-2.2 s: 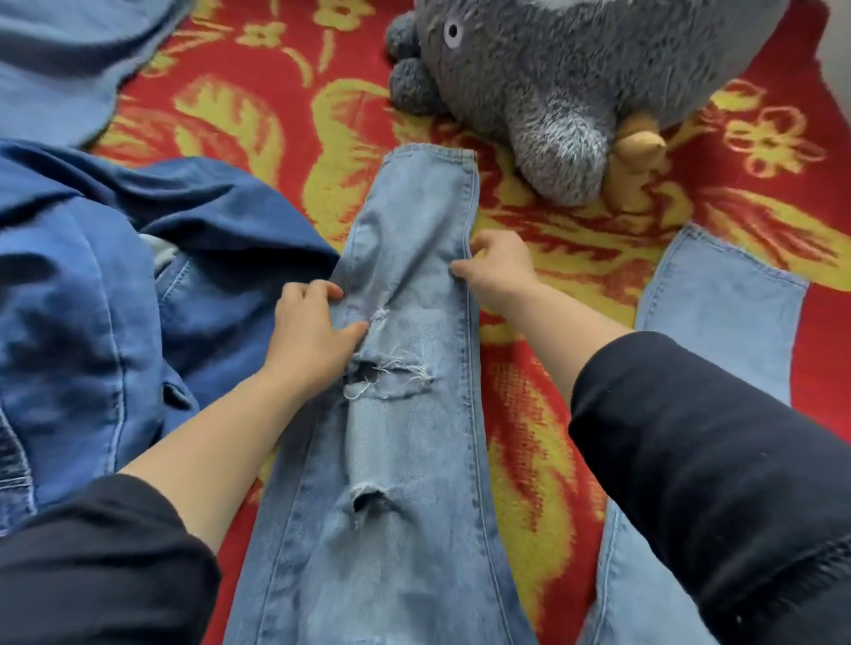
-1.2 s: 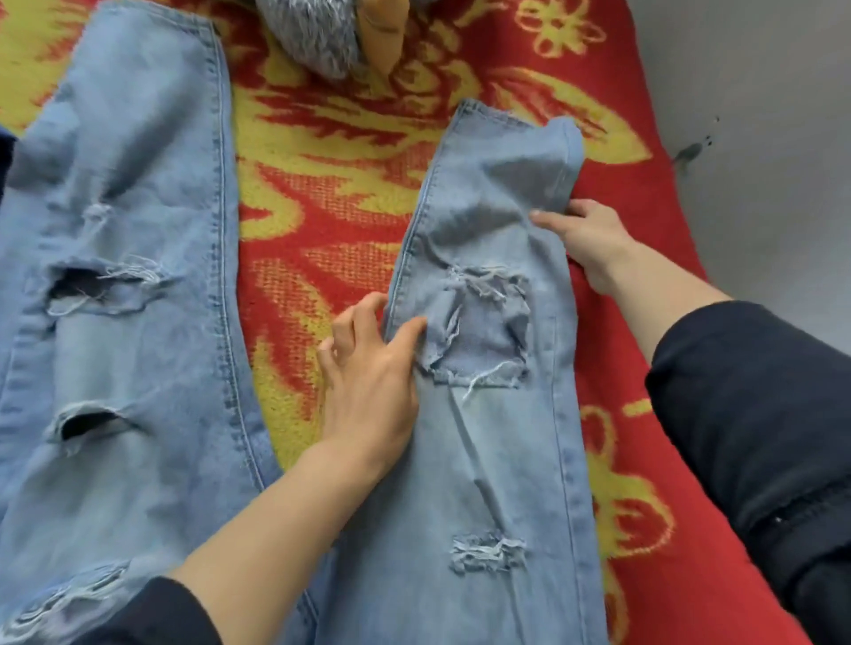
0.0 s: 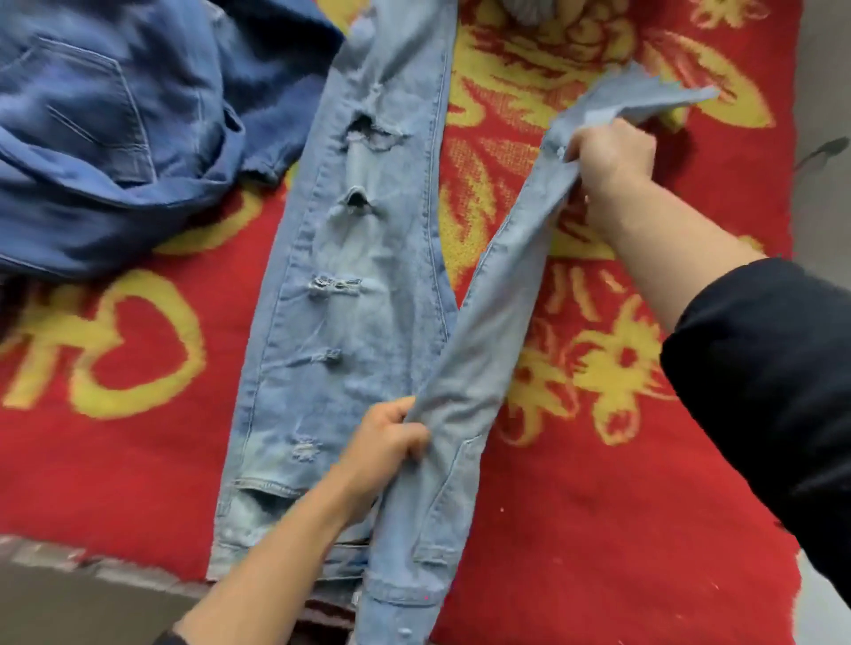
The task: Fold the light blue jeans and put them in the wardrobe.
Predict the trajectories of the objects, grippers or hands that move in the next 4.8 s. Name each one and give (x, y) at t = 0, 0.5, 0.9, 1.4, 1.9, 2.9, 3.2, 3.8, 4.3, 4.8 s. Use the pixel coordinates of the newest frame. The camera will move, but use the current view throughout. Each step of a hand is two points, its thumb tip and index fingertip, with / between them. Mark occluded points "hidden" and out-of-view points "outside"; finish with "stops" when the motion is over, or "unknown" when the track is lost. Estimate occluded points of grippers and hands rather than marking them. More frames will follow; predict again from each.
light blue ripped jeans: (406, 326) (345, 292) (323, 300) (362, 273) (366, 247) (340, 280) (338, 289) (329, 383) (311, 510) (347, 355)
left hand: (421, 455)/(428, 444) (235, 459)/(242, 465) (247, 510)/(261, 481) (321, 261)/(295, 202) (321, 242)/(289, 196) (309, 237)/(278, 198) (266, 423)/(227, 353) (215, 632)/(193, 516) (192, 621)/(212, 631) (272, 209)/(299, 211)
right hand: (566, 151)/(573, 145) (368, 312)/(376, 292) (362, 348)/(366, 308) (437, 201)/(432, 216) outside (368, 232)/(397, 191) (363, 392)/(423, 339) (364, 582)/(385, 578) (414, 597)/(405, 583) (460, 270)/(427, 282)

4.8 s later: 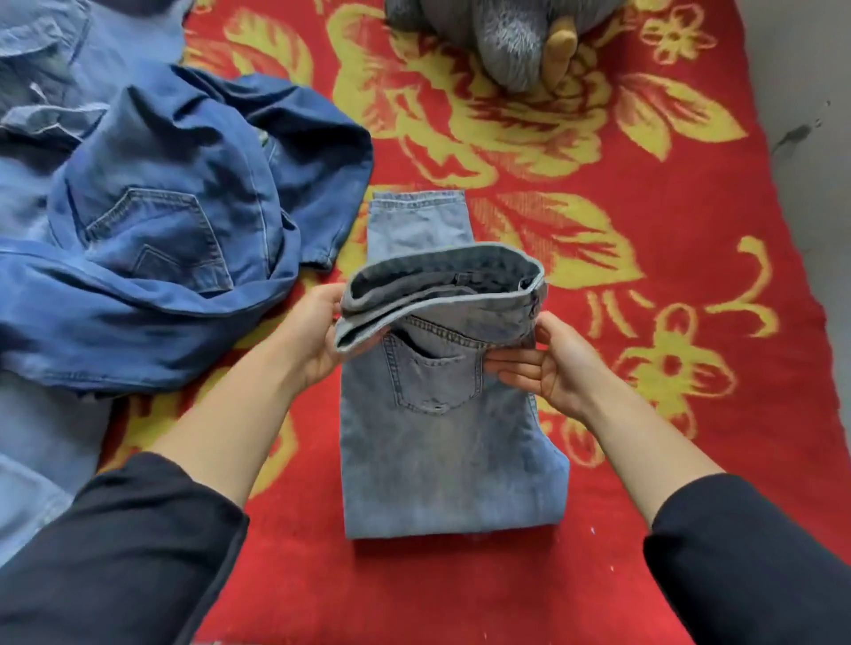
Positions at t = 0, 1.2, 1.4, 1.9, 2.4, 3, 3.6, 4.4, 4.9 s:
light blue ripped jeans: (445, 412) (446, 345) (452, 363) (485, 502) (461, 411) (457, 433) outside hidden hidden
left hand: (364, 299)/(388, 297) (394, 463)/(414, 411) (411, 489)/(421, 448) (446, 575)/(420, 574) (407, 358)/(396, 356) (428, 385)/(420, 359) (396, 639)/(382, 594) unknown
right hand: (525, 320)/(498, 335) (503, 455)/(467, 411) (518, 466)/(489, 449) (552, 541)/(567, 532) (495, 350)/(500, 341) (476, 385)/(468, 360) (485, 596)/(479, 574) unknown

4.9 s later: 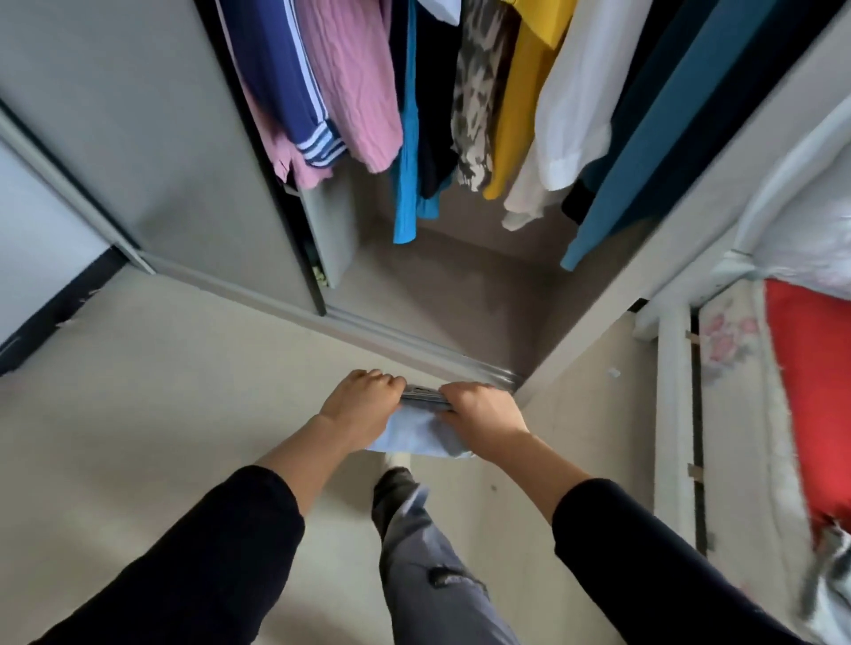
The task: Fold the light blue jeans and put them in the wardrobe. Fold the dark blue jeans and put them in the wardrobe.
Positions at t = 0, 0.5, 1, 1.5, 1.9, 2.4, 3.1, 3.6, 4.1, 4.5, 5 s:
light blue ripped jeans: (419, 426) (371, 288) (387, 274) (386, 281) (385, 254) (389, 238) (381, 232) hidden hidden hidden hidden
left hand: (386, 394)/(394, 383) (346, 284)/(360, 277) (371, 264)/(382, 255) (369, 295)/(376, 296) (368, 269)/(378, 259) (378, 260)/(378, 246) (392, 280)/(394, 278) (458, 273)/(468, 277) (730, 462)/(737, 464) outside outside
right hand: (448, 408)/(449, 407) (399, 293)/(392, 288) (402, 268)/(402, 263) (395, 305)/(393, 299) (395, 284)/(398, 266) (388, 270)/(400, 253) (403, 295)/(420, 280) (459, 313)/(493, 309) (736, 537)/(793, 541) outside outside

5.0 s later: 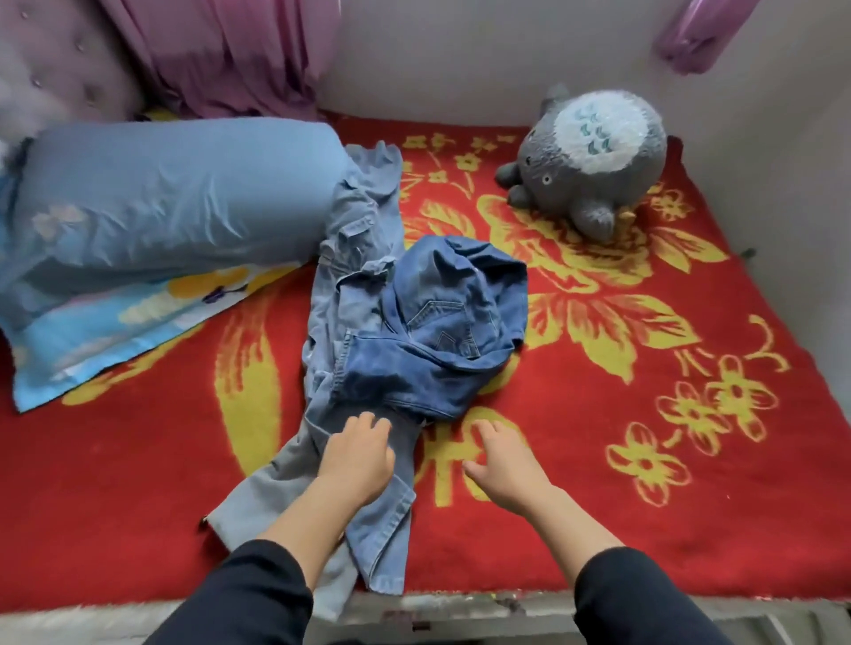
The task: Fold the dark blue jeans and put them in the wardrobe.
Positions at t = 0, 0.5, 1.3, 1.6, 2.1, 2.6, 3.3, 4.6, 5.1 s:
dark blue jeans: (439, 326) (439, 326) (449, 325) (467, 340) (553, 312) (497, 351) (485, 342) (554, 383) (602, 334)
left hand: (385, 438)/(385, 423) (454, 378)/(447, 353) (484, 395)/(480, 403) (487, 408)/(474, 391) (485, 263)/(507, 260) (448, 437)/(447, 445) (432, 472)/(425, 453) (452, 520)/(448, 512) (528, 299)/(538, 287)
right hand: (464, 457)/(473, 422) (514, 382)/(514, 363) (511, 358)/(500, 349) (531, 386)/(518, 372) (672, 211)/(646, 195) (592, 385)/(592, 366) (605, 309)/(603, 306) (730, 512)/(719, 502) (741, 298)/(718, 288)

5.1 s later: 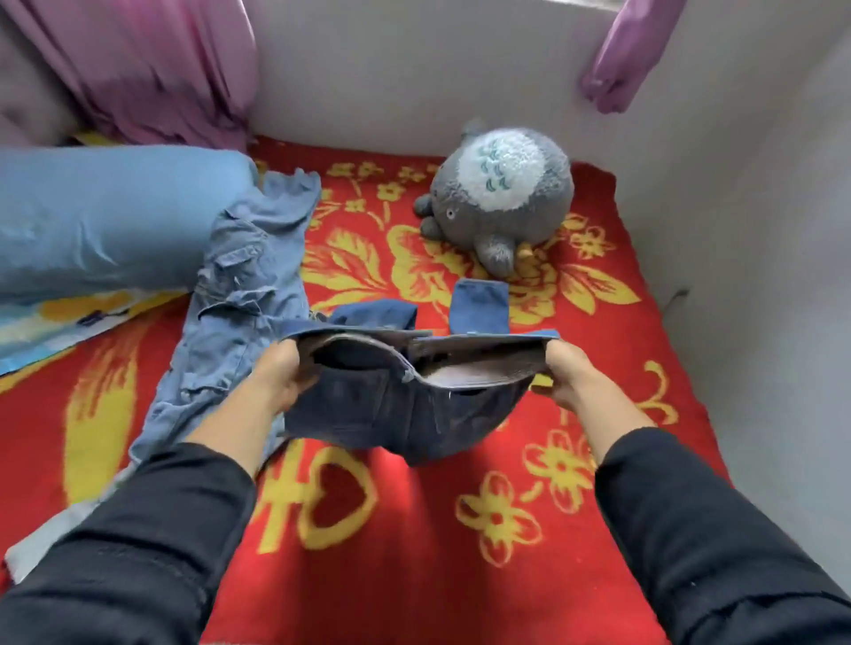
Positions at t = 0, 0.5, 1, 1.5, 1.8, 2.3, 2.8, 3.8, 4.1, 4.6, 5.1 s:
dark blue jeans: (415, 379) (504, 158) (469, 426) (479, 495) (477, 521) (472, 520) (472, 520) (424, 448) (389, 398) (390, 402) (382, 350)
left hand: (307, 343)/(324, 332) (355, 173)/(349, 149) (355, 549)/(358, 510) outside outside (404, 603)/(395, 576) (393, 474)/(374, 469) (385, 369)/(382, 356) (336, 313)/(354, 319) (362, 317)/(355, 323) (355, 258)/(363, 253)
right hand: (536, 351)/(522, 338) (719, 180)/(716, 139) (600, 549)/(587, 502) outside outside (499, 594)/(500, 567) (426, 468)/(437, 455) (399, 310)/(402, 310) (353, 273)/(357, 287) (389, 313)/(406, 308) (389, 248)/(385, 242)

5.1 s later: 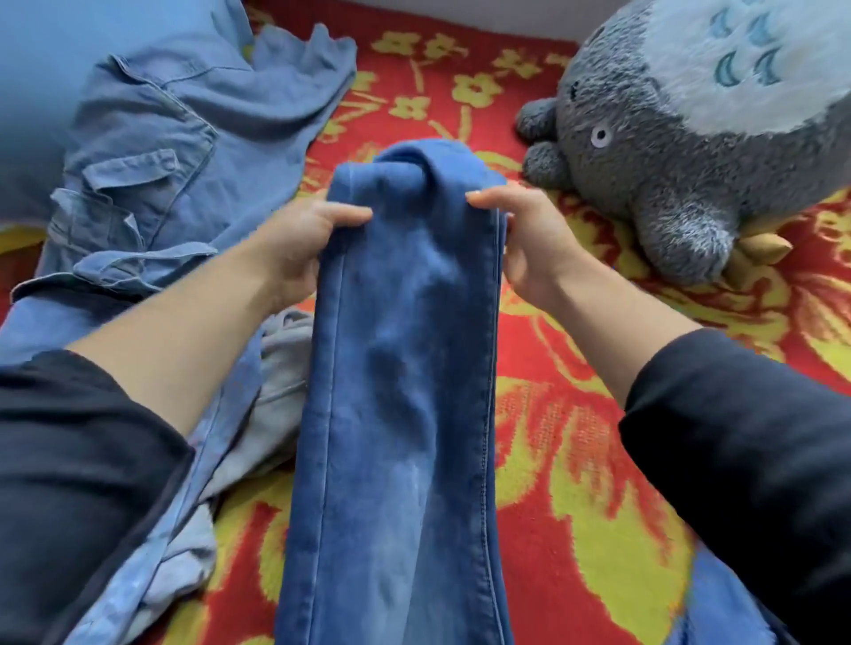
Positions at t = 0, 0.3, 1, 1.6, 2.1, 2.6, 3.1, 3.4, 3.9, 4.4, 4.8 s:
dark blue jeans: (399, 519) (417, 492) (435, 615) outside outside outside outside outside outside outside outside
left hand: (376, 220)/(396, 211) (403, 194)/(377, 155) (527, 422)/(519, 363) (626, 482)/(579, 428) (746, 480)/(715, 472) (829, 231)/(838, 205) (802, 589)/(781, 547) outside outside outside outside
right hand: (464, 206)/(457, 188) (498, 200)/(507, 183) (724, 387)/(745, 371) outside/(828, 392) (746, 407)/(773, 382) outside/(849, 349) (795, 479)/(805, 461) (810, 616)/(837, 609) outside outside outside

